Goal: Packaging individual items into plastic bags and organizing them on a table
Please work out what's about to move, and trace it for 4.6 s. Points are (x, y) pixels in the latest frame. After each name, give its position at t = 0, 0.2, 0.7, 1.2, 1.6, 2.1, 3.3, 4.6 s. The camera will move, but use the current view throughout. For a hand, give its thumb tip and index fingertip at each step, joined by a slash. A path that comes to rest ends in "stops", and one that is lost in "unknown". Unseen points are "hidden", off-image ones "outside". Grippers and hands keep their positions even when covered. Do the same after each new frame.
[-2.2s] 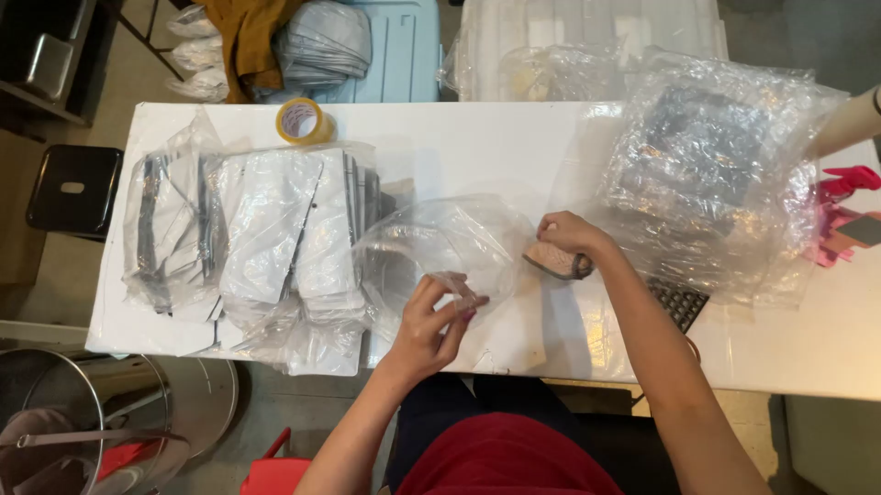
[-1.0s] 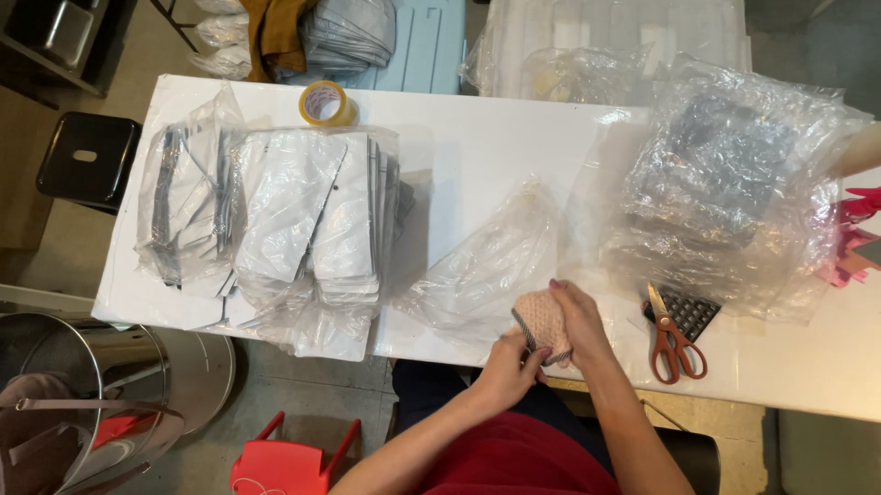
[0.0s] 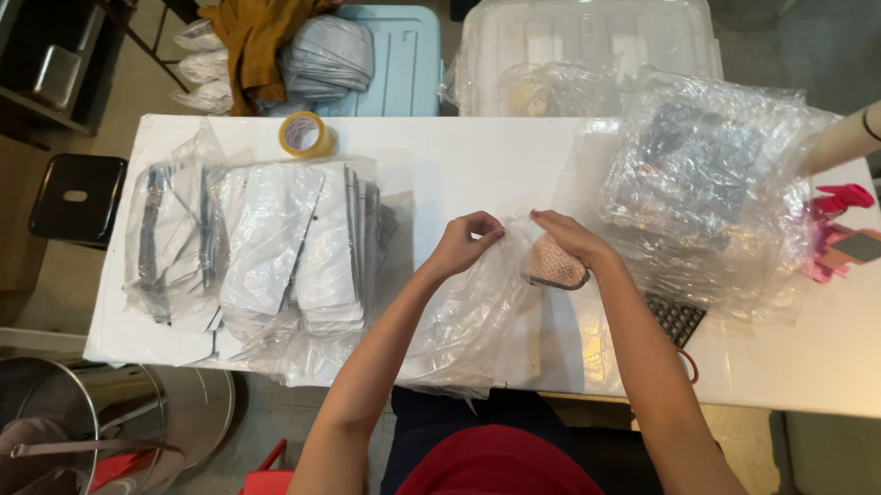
clear plastic bag: (468, 309) (462, 300) (469, 311) (475, 296) (473, 295) (466, 291) (452, 275) (470, 257)
pink cloth with gray trim: (555, 264) (543, 261) (540, 271) (574, 264) (580, 267) (511, 213) (435, 197) (548, 206)
left hand: (502, 233)/(501, 231) (477, 221)/(475, 215) (484, 237)/(484, 232) (399, 205)/(399, 205) (418, 201)/(387, 190) (401, 358)/(405, 362) (367, 349)/(378, 351) (488, 360)/(476, 364)
right hand: (533, 210)/(534, 216) (531, 224)/(526, 221) (525, 208)/(511, 222) (564, 230)/(564, 227) (558, 221)/(577, 220) (485, 172)/(491, 171) (423, 160)/(425, 149) (533, 166)/(535, 174)

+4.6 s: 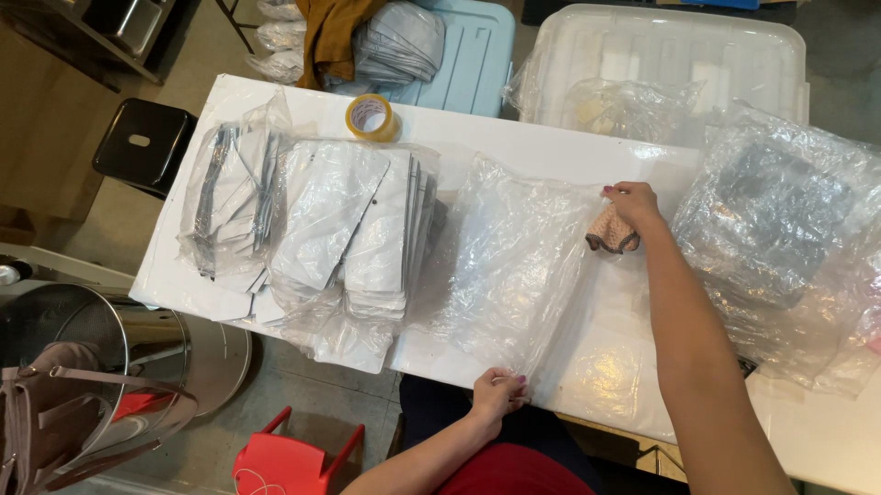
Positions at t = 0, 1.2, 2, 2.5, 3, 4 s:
pink cloth with gray trim: (611, 231) (631, 373) (740, 463) hidden hidden (595, 351)
scissors with red-brown handles: (729, 407) (729, 407) (766, 425) (820, 440) stops
black calculator: (745, 364) (745, 364) (745, 364) (727, 355) (708, 362) (555, 286)
left hand: (524, 377)/(512, 379) (469, 346)/(475, 330) (531, 352)/(538, 343) (499, 350)/(502, 347) (500, 368)/(504, 361) (505, 380)/(511, 375)
right hand: (604, 188)/(604, 196) (625, 314)/(643, 335) (737, 448)/(763, 435) (704, 350)/(755, 382) (668, 367)/(743, 382) (546, 337)/(536, 318)

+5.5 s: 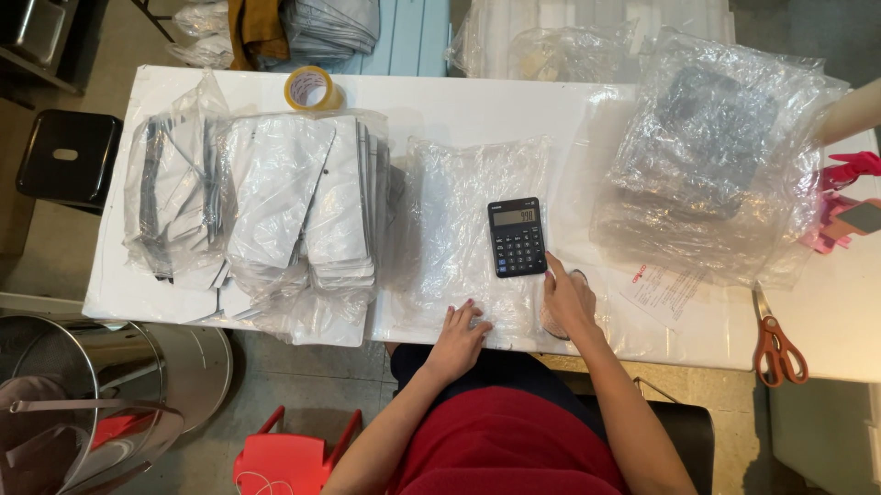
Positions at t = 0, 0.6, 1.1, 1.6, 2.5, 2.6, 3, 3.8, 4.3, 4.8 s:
pink cloth with gray trim: (567, 305) (569, 306) (580, 294) (580, 296) (465, 261) (455, 259) (506, 174) (435, 175) (470, 116) (464, 129)
black calculator: (516, 237) (516, 237) (517, 239) (528, 238) (594, 263) stops
left hand: (483, 339)/(490, 330) (484, 340)/(490, 330) (484, 340)/(491, 331) (487, 336)/(488, 333) (447, 321)/(444, 301) (438, 315)/(423, 290) (437, 313)/(416, 285) (436, 288)/(408, 263) (431, 255)/(417, 230) (431, 178)/(423, 158)
right hand: (546, 275)/(544, 255) (543, 283)/(545, 260) (492, 276)/(535, 234) (508, 271)/(548, 229) (444, 293)/(438, 285) (433, 302)/(422, 289) (483, 208)/(472, 183) (427, 201)/(412, 195) (469, 134)/(449, 100) (453, 157)/(442, 133)

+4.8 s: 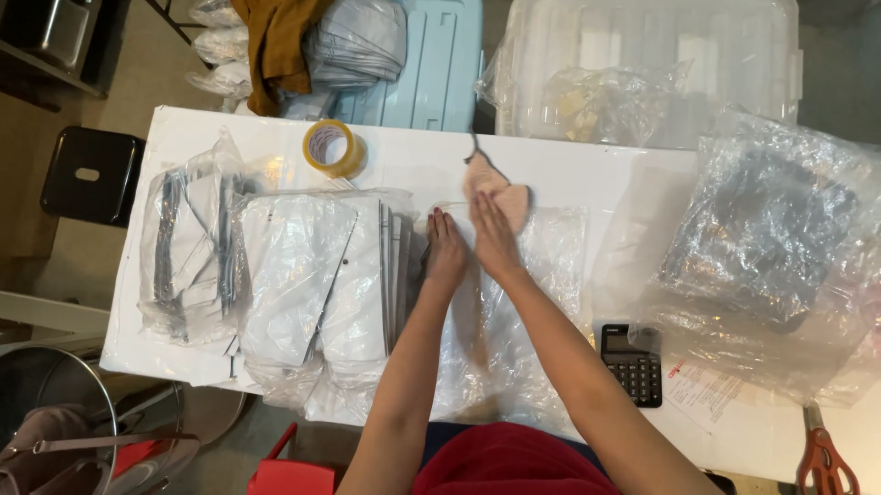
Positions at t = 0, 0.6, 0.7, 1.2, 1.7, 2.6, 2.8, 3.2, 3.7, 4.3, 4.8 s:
clear plastic bag: (507, 311) (507, 311) (507, 311) (507, 311) (507, 311) (507, 311) (507, 311) (520, 323) (533, 354) (530, 277) (518, 277)
pink cloth with gray trim: (497, 197) (552, 245) (499, 268) (577, 271) (476, 279) (470, 195) (596, 177) (505, 285) (488, 295) (518, 266) (613, 312)
left hand: (458, 244)/(451, 221) (468, 288)/(472, 253) (473, 314)/(477, 276) (493, 307)/(478, 275) (474, 373)/(455, 342) (468, 378)/(435, 349) (467, 378)/(433, 346) (473, 398)/(465, 357) (481, 429)/(501, 382) (462, 472)/(488, 430) (547, 431)/(571, 411)
right hand: (483, 225)/(473, 200) (548, 269)/(543, 236) (505, 293)/(495, 263) (576, 284)/(575, 255) (471, 305)/(454, 290) (466, 222)/(439, 199) (580, 198)/(567, 168) (467, 258)/(498, 247) (449, 285)/(472, 269) (536, 241)/(531, 224) (587, 274)/(597, 266)

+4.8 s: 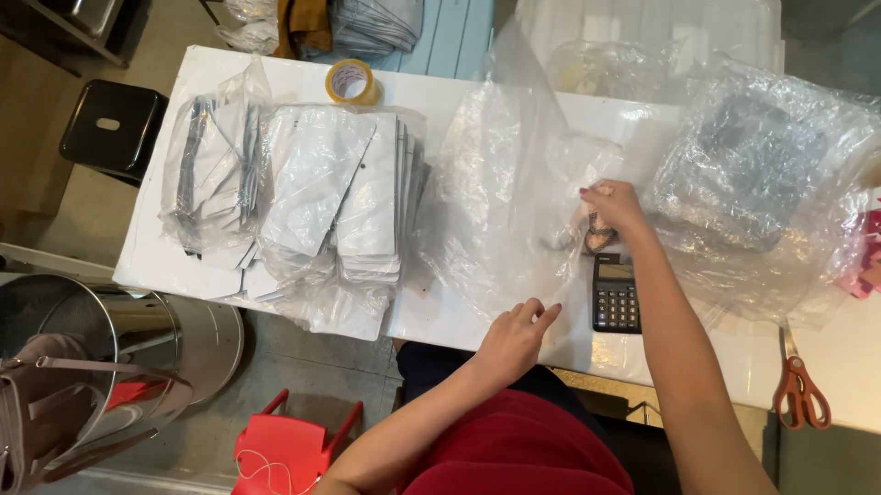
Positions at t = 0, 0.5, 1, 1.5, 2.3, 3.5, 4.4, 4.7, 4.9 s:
clear plastic bag: (512, 206) (517, 241) stops
pink cloth with gray trim: (597, 231) (606, 201) (543, 221) (610, 136) (506, 163) (480, 138) (606, 169) (580, 179) (567, 173)
left hand: (532, 331)/(556, 308) (564, 337)/(570, 308) (521, 329)/(526, 301) (518, 328)/(520, 298) (469, 315)/(461, 286) (453, 298)/(452, 280) (467, 186)/(462, 164) (487, 192)/(484, 166) (493, 198)/(488, 168)
right hand: (575, 193)/(585, 191) (595, 191)/(603, 170) (510, 252)/(502, 229) (585, 143)/(584, 124) (501, 204)/(481, 150) (475, 155)/(468, 131) (571, 179)/(584, 148) (556, 167)/(567, 139) (523, 188)/(529, 151)

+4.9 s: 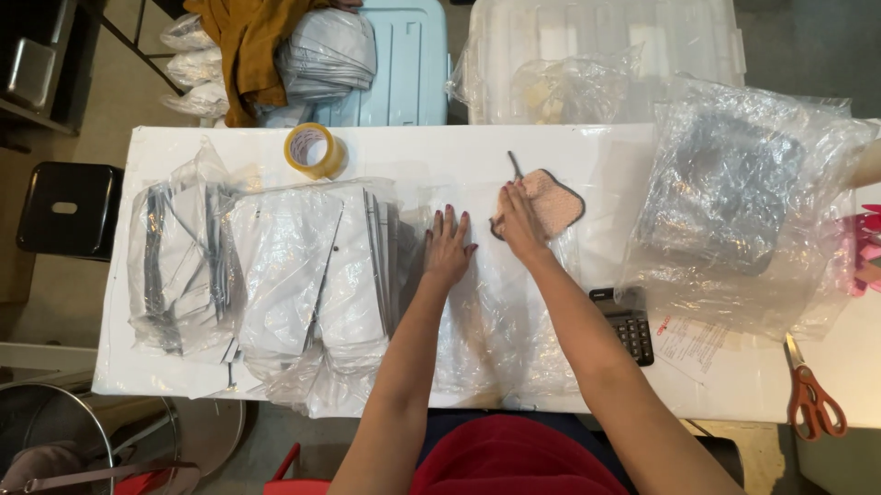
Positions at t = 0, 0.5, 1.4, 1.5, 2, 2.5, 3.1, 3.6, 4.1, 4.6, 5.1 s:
clear plastic bag: (504, 292) (504, 292) (504, 292) (504, 292) (502, 279) (487, 284) (511, 300) stops
pink cloth with gray trim: (545, 205) (575, 225) (604, 396) (596, 405) (521, 369) (494, 377) (601, 417) (473, 354) (595, 397) (712, 405) (729, 412)
left hand: (474, 244)/(465, 214) (456, 256)/(458, 230) (447, 365)/(441, 338) (449, 373)/(426, 347) (467, 350)/(467, 309) (537, 394)/(568, 366) (526, 406)/(534, 373) (431, 367)/(430, 341) (434, 367)/(433, 342) (501, 399)/(506, 384) (512, 369)/(515, 367)
right hand: (503, 224)/(504, 188) (555, 236)/(557, 212) (602, 407)/(592, 391) (604, 397)/(595, 393) (512, 335)/(525, 306) (509, 365)/(517, 360) (576, 385)/(582, 384) (457, 369)/(446, 355) (567, 399)/(565, 383) (723, 390)/(722, 382) (544, 409)/(564, 370)

